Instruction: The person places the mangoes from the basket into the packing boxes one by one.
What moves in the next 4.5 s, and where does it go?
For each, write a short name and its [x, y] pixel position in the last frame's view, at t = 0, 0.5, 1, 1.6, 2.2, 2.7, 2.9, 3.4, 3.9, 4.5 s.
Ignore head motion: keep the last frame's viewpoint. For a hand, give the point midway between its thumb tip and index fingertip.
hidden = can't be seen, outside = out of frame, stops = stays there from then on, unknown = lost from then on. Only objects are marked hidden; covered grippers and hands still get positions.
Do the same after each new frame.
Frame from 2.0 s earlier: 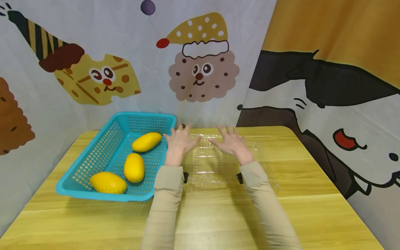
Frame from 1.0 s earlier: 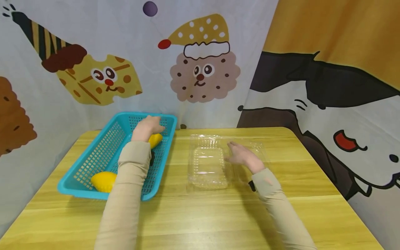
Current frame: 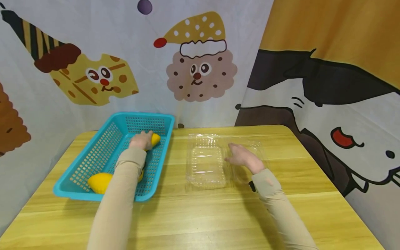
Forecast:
yellow mango: [148, 142] [147, 142] [147, 142] [150, 134] [159, 122] [177, 118] [185, 121] [200, 129] [206, 141] [210, 149]
left hand: [151, 139] [152, 142] [152, 140] [155, 130] [162, 118] [181, 114] [190, 117] [205, 126] [213, 135] [216, 144]

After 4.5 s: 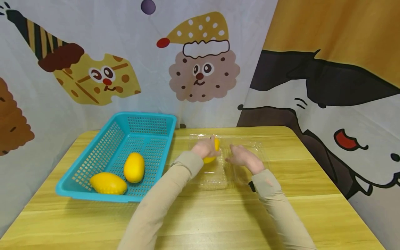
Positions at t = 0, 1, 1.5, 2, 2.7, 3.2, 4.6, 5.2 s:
left hand: [218, 144] [220, 145] [218, 139] [207, 131] [176, 126] [156, 138] [140, 166] [142, 161]

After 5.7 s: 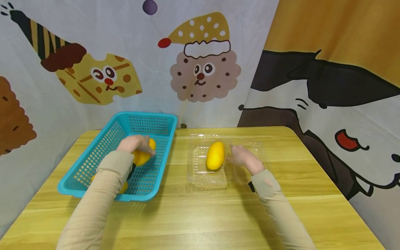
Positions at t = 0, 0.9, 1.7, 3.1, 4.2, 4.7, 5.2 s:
yellow mango: [144, 152] [157, 136] [180, 133] [201, 146] [200, 154] stops
left hand: [150, 150] [162, 131] [186, 126] [207, 141] [206, 143] [204, 139] [191, 134]

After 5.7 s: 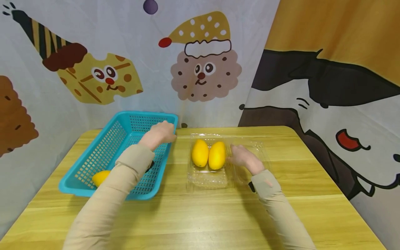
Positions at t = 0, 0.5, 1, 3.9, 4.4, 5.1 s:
yellow mango: [102, 178] [102, 178] [102, 178] [119, 181] [124, 175] [138, 159]
left hand: [172, 137] [155, 148] [144, 159] [113, 184] [123, 176] [147, 159]

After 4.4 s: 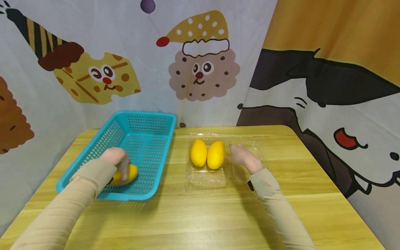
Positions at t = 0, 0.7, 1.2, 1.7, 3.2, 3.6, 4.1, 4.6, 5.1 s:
yellow mango: [122, 175] [136, 160] [145, 150] [158, 147] [204, 166] [206, 172] [205, 173] [209, 172] [209, 172]
left hand: [120, 176] [145, 159] [153, 154] [167, 149] [214, 166] [215, 170] [215, 163] [202, 149] [190, 152]

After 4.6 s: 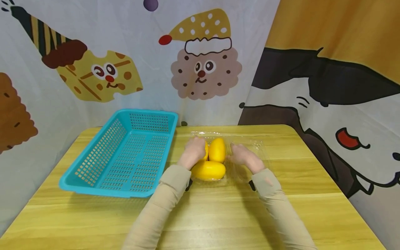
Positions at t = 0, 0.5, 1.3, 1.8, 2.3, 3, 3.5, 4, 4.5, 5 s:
clear plastic clamshell box: [226, 159] [226, 159] [226, 159] [228, 159] [230, 157] [231, 152] [228, 150] [225, 151] [222, 154] [221, 155]
left hand: [203, 147] [192, 151] [190, 152] [190, 152] [191, 154] [192, 152] [196, 150] [202, 150] [199, 146] [201, 151]
right hand: [230, 149] [234, 147] [265, 156] [272, 164] unknown

